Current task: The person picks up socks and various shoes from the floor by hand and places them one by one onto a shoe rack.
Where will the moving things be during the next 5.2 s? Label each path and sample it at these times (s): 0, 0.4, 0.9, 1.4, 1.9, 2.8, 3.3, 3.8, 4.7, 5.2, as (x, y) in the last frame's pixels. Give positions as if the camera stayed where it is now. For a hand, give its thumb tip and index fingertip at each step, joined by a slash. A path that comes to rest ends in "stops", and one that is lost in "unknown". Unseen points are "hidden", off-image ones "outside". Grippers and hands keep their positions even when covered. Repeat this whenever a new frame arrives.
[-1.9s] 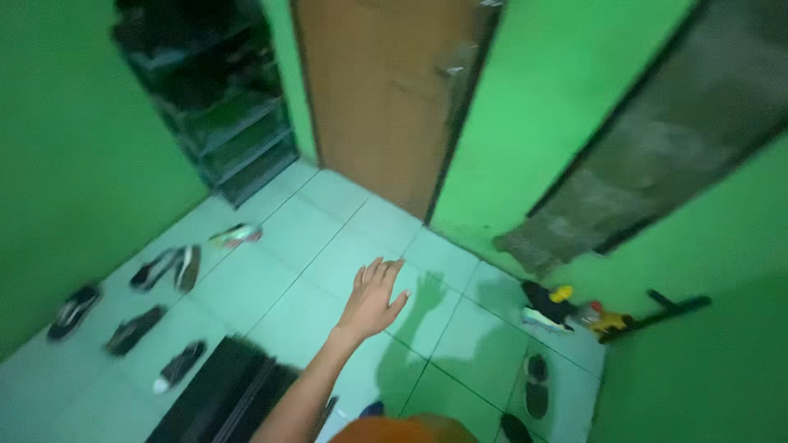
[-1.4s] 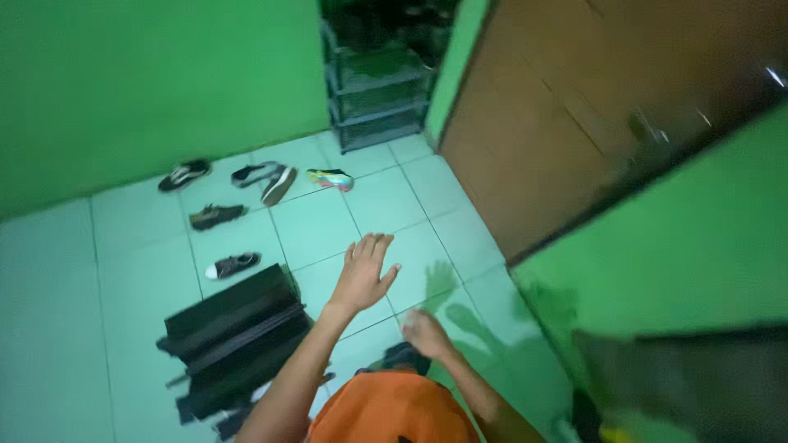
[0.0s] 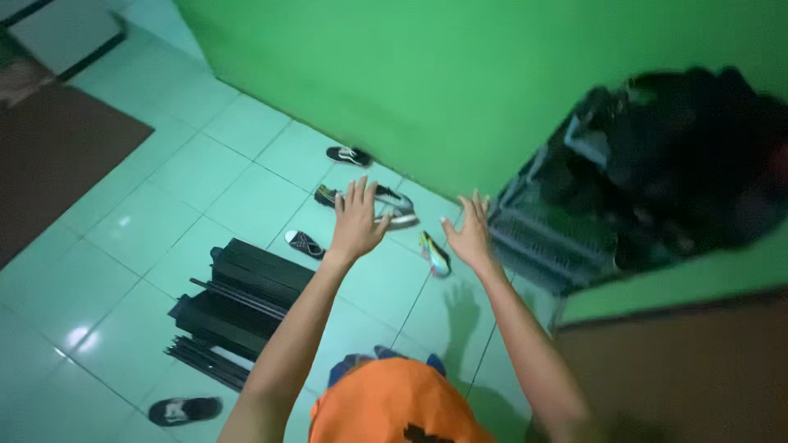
black sneaker with white laces and side stripe: (348, 155) (348, 155) (348, 155) (348, 155) (348, 155) (348, 155) (348, 155) (349, 156) (317, 127) (311, 99)
left hand: (389, 221)/(373, 188) (386, 206)/(361, 181) (349, 163)/(325, 140) (323, 129)/(303, 108) (337, 89)/(314, 74) (343, 125)/(333, 113) (348, 163)/(341, 153) (352, 171)/(344, 163) (325, 140)/(315, 135) (318, 114)/(309, 110)
right hand: (442, 222)/(461, 197) (446, 188)/(455, 160) (389, 144)/(396, 117) (358, 116)/(362, 95) (359, 81)/(357, 62) (376, 125)/(382, 118) (372, 159)/(378, 160) (367, 158)/(372, 160) (333, 143)/(339, 143) (323, 97)/(326, 97)

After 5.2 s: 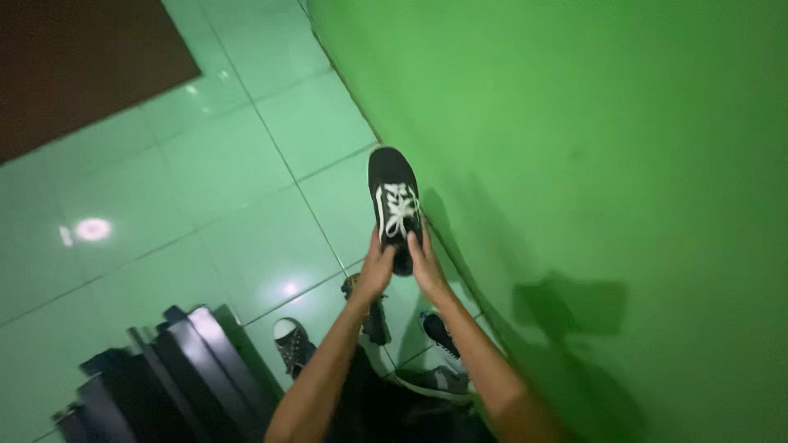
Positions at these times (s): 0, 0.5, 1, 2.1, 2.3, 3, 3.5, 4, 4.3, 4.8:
black sneaker with white laces and side stripe: (395, 208) (338, 303) outside hidden hidden hidden hidden hidden hidden outside
left hand: (391, 246)/(382, 221) (360, 352)/(310, 289) outside/(247, 429) outside outside outside outside outside outside outside
right hand: (413, 233)/(422, 216) (398, 331)/(396, 284) outside/(380, 425) outside outside outside outside outside outside outside

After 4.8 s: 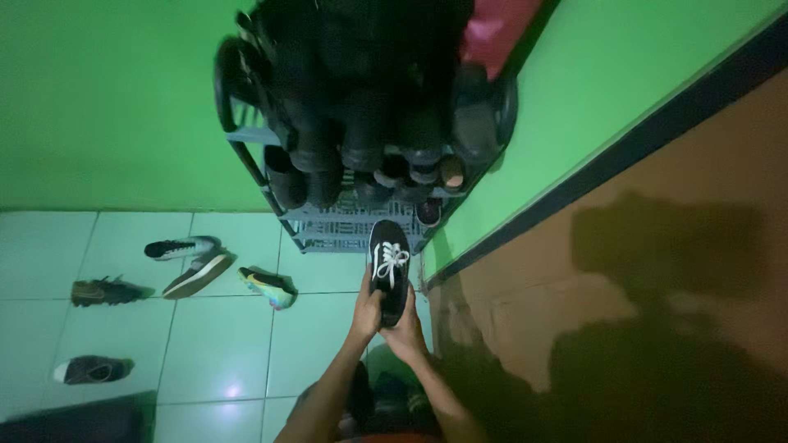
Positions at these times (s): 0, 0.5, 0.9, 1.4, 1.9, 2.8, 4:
black sneaker with white laces and side stripe: (390, 267) (391, 221) (396, 202) (403, 198) (398, 208) stops
left hand: (380, 294)/(369, 265) (384, 236)/(377, 216) (388, 208)/(383, 194) (394, 197)/(390, 188) (385, 218)/(375, 205) (199, 330)/(154, 312) outside
right hand: (373, 321)/(407, 278) (380, 258)/(407, 231) (386, 227)/(409, 205) (399, 225)/(413, 212) (386, 241)/(406, 229) (264, 306)/(266, 276) outside

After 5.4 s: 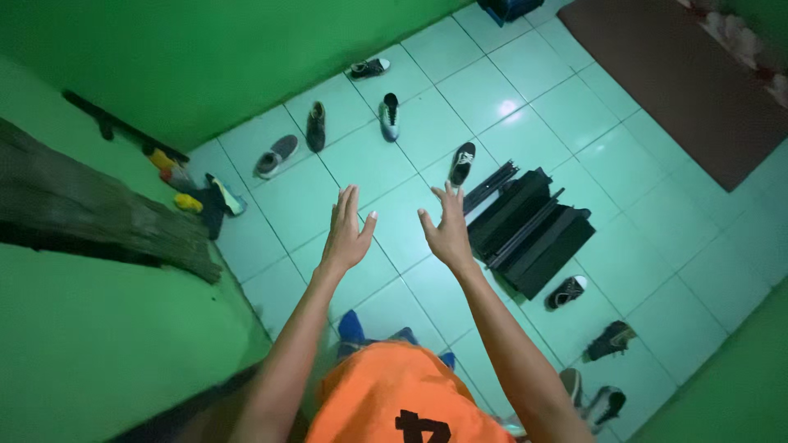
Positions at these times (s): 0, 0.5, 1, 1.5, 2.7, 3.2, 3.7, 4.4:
black sneaker with white laces and side stripe: (462, 164) (462, 164) (462, 164) (462, 164) (466, 164) (471, 140) (507, 85) (615, 55)
left hand: (375, 215)/(354, 186) (361, 179)/(346, 150) (450, 143)/(442, 119) (464, 117)/(464, 100) (454, 171)/(455, 160) (461, 157)/(456, 147) (494, 98)/(492, 89) (570, 69)/(587, 40)
right hand: (419, 213)/(434, 188) (389, 193)/(406, 171) (476, 164)/(496, 150) (484, 146)/(500, 145) (457, 180)/(465, 180) (459, 161)/(462, 161) (498, 109)/(513, 104) (588, 72)/(611, 78)

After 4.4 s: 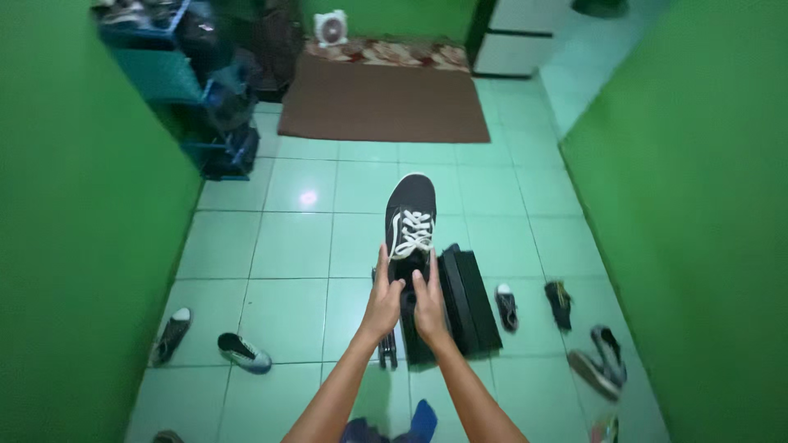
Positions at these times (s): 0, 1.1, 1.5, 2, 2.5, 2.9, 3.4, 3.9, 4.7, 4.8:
black sneaker with white laces and side stripe: (411, 231) outside outside outside outside outside outside outside outside outside
left hand: (399, 281)/(382, 244) outside outside outside outside outside outside outside outside outside
right hand: (417, 273)/(429, 250) outside outside outside outside outside outside outside outside outside

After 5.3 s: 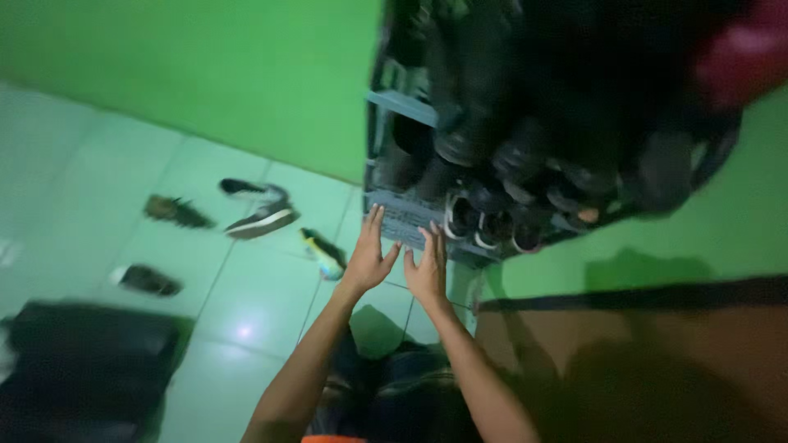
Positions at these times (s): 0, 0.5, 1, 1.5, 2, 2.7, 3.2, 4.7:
left hand: (399, 244)/(380, 207) (249, 339)/(177, 306) outside outside outside outside outside (131, 277)/(104, 271)
right hand: (408, 248)/(421, 228) (290, 306)/(288, 267) outside outside outside outside outside (161, 252)/(154, 237)

